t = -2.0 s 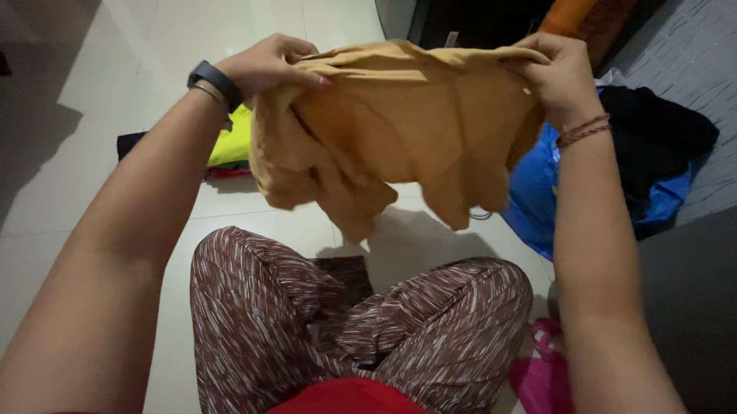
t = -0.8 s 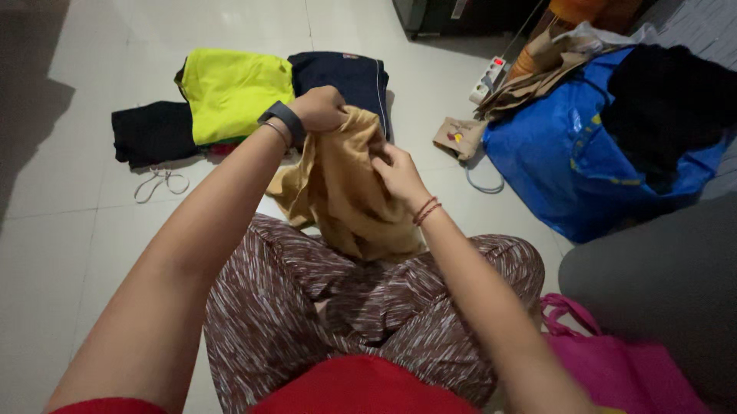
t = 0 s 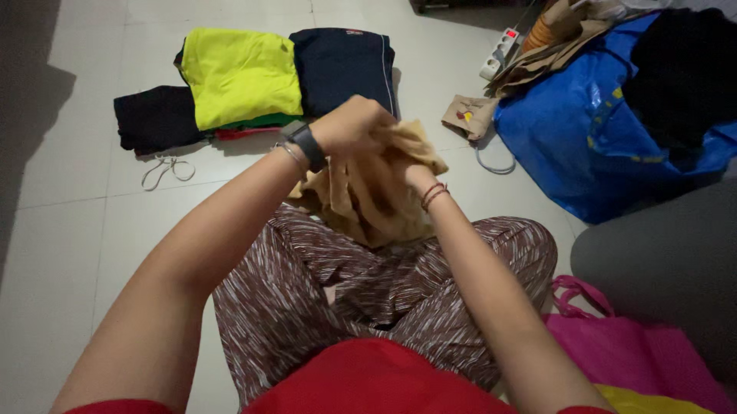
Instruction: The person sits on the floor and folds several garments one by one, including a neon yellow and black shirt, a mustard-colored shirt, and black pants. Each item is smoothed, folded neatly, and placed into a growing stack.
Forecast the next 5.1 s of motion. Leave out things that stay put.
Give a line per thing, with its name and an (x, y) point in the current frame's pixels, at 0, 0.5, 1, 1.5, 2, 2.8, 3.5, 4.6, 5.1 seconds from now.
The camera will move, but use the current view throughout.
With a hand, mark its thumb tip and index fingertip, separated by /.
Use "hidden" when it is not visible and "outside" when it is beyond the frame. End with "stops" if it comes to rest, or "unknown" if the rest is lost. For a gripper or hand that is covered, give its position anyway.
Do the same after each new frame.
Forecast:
mustard button-up shirt: (371, 190) (377, 161) (368, 149) (390, 141) (374, 114) (428, 138) (373, 133) (398, 137) (396, 108)
left hand: (384, 138)/(391, 123) (439, 154)/(450, 142) (333, 94)/(340, 78) (321, 83)/(318, 88) (370, 37)/(384, 6) (458, 96)/(470, 73) (474, 121)/(485, 101) (461, 181)/(489, 126) (312, 23)/(323, 15)
right hand: (386, 151)/(383, 143) (365, 120)/(359, 108) (411, 129)/(396, 117) (564, 58)/(576, 55) (386, 96)/(371, 99) (385, 102)/(372, 96) (389, 134)/(379, 125) (363, 70)/(334, 61) (557, 106)/(548, 100)

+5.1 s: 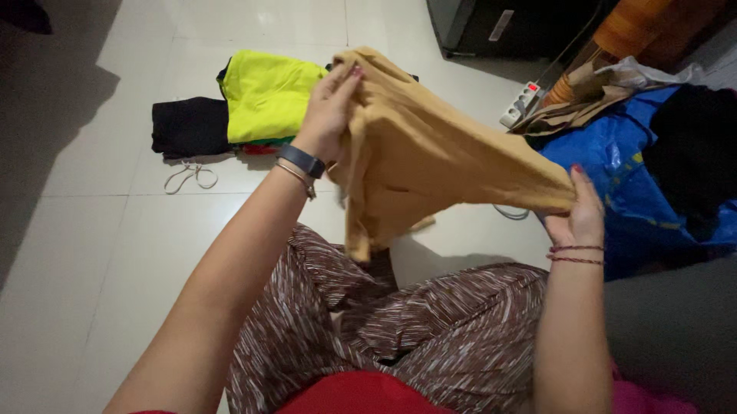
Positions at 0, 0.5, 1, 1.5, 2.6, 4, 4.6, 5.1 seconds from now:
mustard button-up shirt: (420, 155) (390, 142) (435, 157) (379, 197) stops
left hand: (353, 73)/(363, 67) (395, 53)/(394, 50) (415, 40)/(405, 21) (340, 184)/(336, 177) (331, 170)/(324, 170) (355, 217)/(355, 222) (366, 213)/(362, 220) (364, 222)/(368, 223)
right hand: (574, 170)/(565, 163) (437, 152)/(433, 124) (558, 97)/(558, 99) (433, 202)/(436, 208) (389, 213)/(392, 208) (383, 217)/(384, 216) (377, 223)/(378, 218) (375, 227)/(376, 224)

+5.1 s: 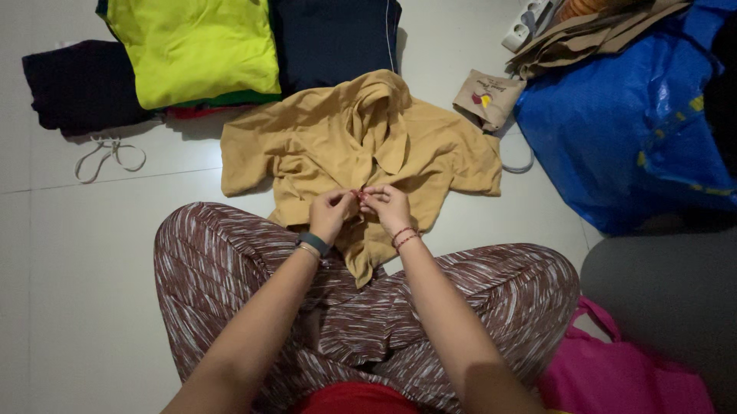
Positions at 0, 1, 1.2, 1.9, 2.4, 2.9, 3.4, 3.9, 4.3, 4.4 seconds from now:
left hand: (351, 195)/(356, 194) (359, 208)/(356, 200) (356, 202)/(357, 198) (357, 205)/(356, 189) (359, 206)/(356, 187) (362, 203)/(356, 182) (355, 195)/(352, 181) (342, 187)/(332, 173) (337, 192)/(335, 180) (343, 194)/(340, 180)
right hand: (365, 196)/(366, 192) (366, 200)/(369, 197) (367, 200)/(369, 195) (370, 201)/(370, 195) (368, 199)/(372, 196) (375, 198)/(380, 188) (370, 194)/(375, 181) (387, 174)/(381, 176) (370, 197)/(369, 191) (367, 203)/(368, 194)

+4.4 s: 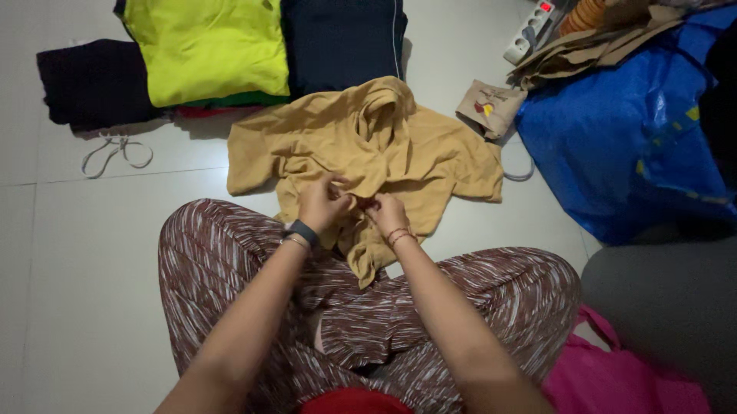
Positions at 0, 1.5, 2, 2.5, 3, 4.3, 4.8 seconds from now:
left hand: (346, 198)/(343, 184) (360, 217)/(351, 202) (363, 220)/(356, 203) (369, 228)/(360, 208) (368, 226)/(360, 205) (347, 208)/(333, 198) (361, 232)/(355, 222)
right hand: (369, 208)/(369, 199) (372, 222)/(376, 213) (376, 221)/(376, 218) (374, 221)/(374, 220) (376, 220)/(380, 214) (369, 220)/(375, 218) (359, 265)/(356, 255)

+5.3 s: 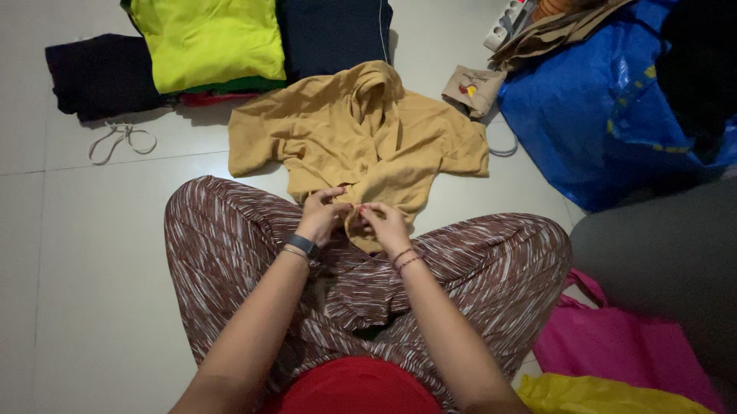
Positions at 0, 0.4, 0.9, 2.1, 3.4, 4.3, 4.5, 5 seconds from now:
left hand: (350, 206)/(345, 191) (340, 204)/(334, 185) (350, 214)/(344, 198) (345, 209)/(340, 191) (339, 209)/(336, 204) (349, 200)/(339, 182) (351, 193)/(339, 177) (342, 186)/(331, 172)
right hand: (368, 212)/(366, 209) (384, 198)/(393, 197) (363, 216)/(366, 214) (356, 208)/(354, 200) (355, 204)/(354, 197) (363, 197)/(361, 190) (364, 193)/(361, 187) (356, 191)/(349, 181)

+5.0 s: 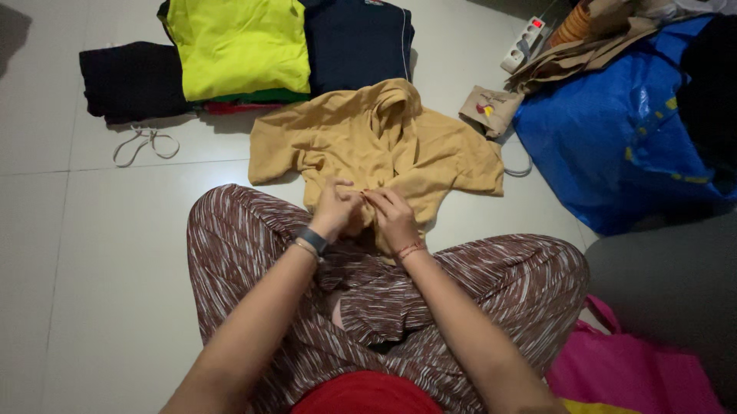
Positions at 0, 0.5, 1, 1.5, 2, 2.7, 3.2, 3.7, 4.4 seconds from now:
left hand: (359, 198)/(350, 184) (340, 196)/(335, 184) (343, 207)/(349, 202) (369, 213)/(373, 212) (371, 210)/(379, 203) (363, 215)/(357, 197) (373, 223)/(368, 204) (368, 224)/(363, 197) (360, 214)/(349, 192)
right hand: (375, 204)/(369, 194) (396, 178)/(398, 168) (388, 215)/(394, 210) (370, 248)/(370, 238) (383, 213)/(388, 212) (384, 217)/(386, 214) (381, 221)/(381, 216) (375, 222)/(372, 197) (370, 212)/(371, 209)

